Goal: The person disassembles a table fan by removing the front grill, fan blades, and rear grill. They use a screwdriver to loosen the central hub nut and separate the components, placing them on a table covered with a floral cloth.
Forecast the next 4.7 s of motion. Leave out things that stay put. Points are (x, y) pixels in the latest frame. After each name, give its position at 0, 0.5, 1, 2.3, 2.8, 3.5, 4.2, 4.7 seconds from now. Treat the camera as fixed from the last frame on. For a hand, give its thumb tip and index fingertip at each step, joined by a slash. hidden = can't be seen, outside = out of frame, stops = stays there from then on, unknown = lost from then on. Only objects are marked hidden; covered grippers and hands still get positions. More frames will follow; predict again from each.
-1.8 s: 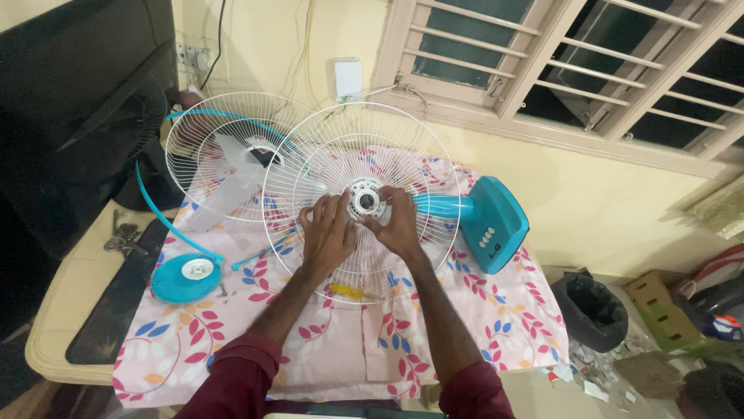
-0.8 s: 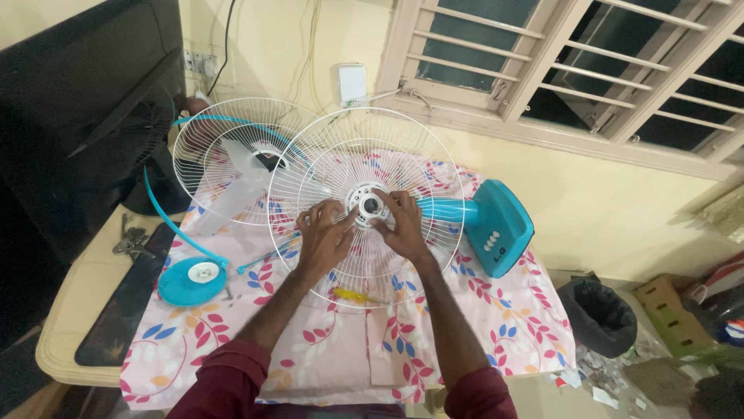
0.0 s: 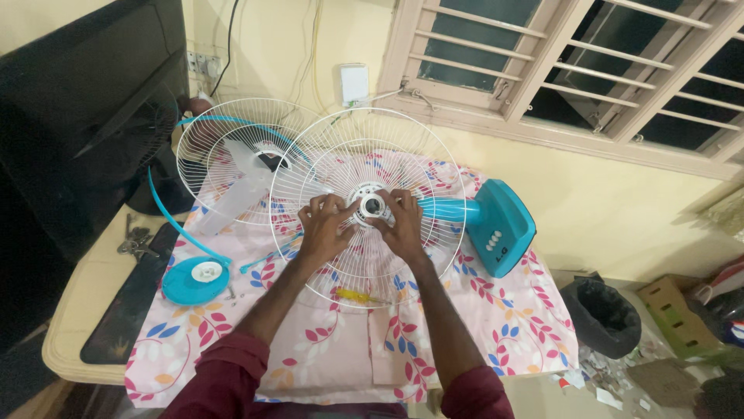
left hand: (357, 231)/(361, 204) (354, 233)/(353, 206) (353, 233)/(359, 206) (344, 237)/(361, 219) (347, 239)/(360, 198) (350, 241)/(362, 197) (345, 238)/(359, 197) (344, 237)/(356, 197)

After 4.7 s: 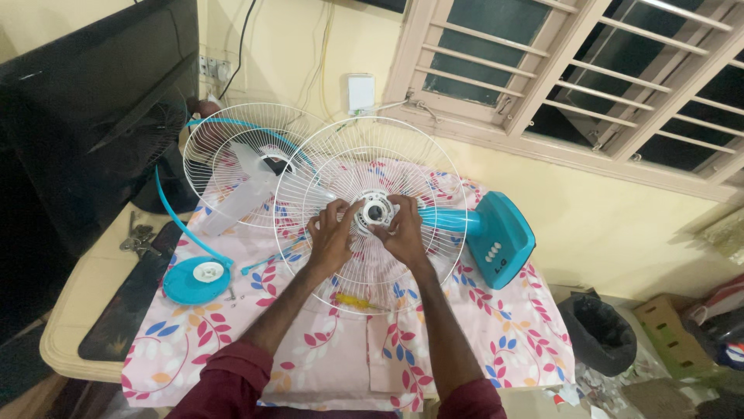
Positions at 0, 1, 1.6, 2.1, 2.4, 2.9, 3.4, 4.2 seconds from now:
right hand: (370, 229)/(385, 198) (374, 229)/(379, 201) (375, 231)/(380, 202) (371, 232)/(382, 203) (366, 232)/(387, 199) (370, 231)/(384, 202) (370, 233)/(389, 212) (373, 231)/(390, 207)

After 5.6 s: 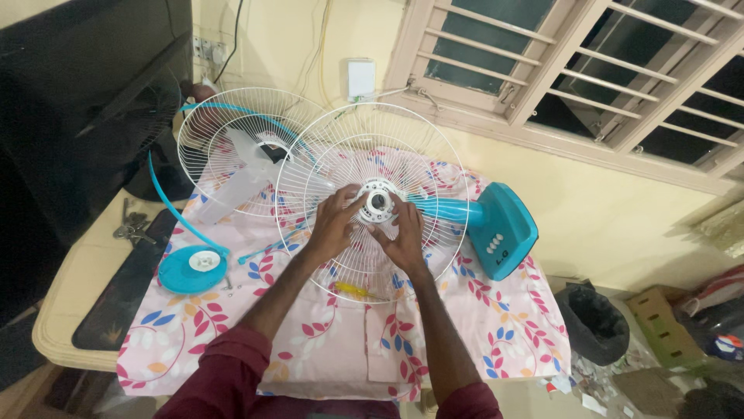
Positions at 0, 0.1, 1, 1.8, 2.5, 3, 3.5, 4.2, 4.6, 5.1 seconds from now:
right hand: (367, 230)/(389, 195) (366, 231)/(389, 191) (365, 232)/(389, 190) (368, 236)/(389, 195) (386, 216)/(380, 195) (377, 222)/(386, 201) (372, 222)/(384, 197) (367, 221)/(386, 200) (376, 219)/(390, 199) (382, 217)/(393, 201)

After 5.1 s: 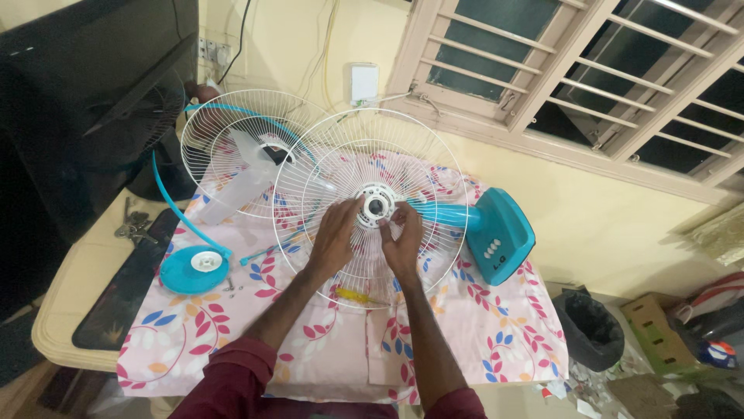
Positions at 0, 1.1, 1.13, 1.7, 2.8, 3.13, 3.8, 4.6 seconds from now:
right hand: (382, 220)/(393, 205) (371, 236)/(392, 201) stops

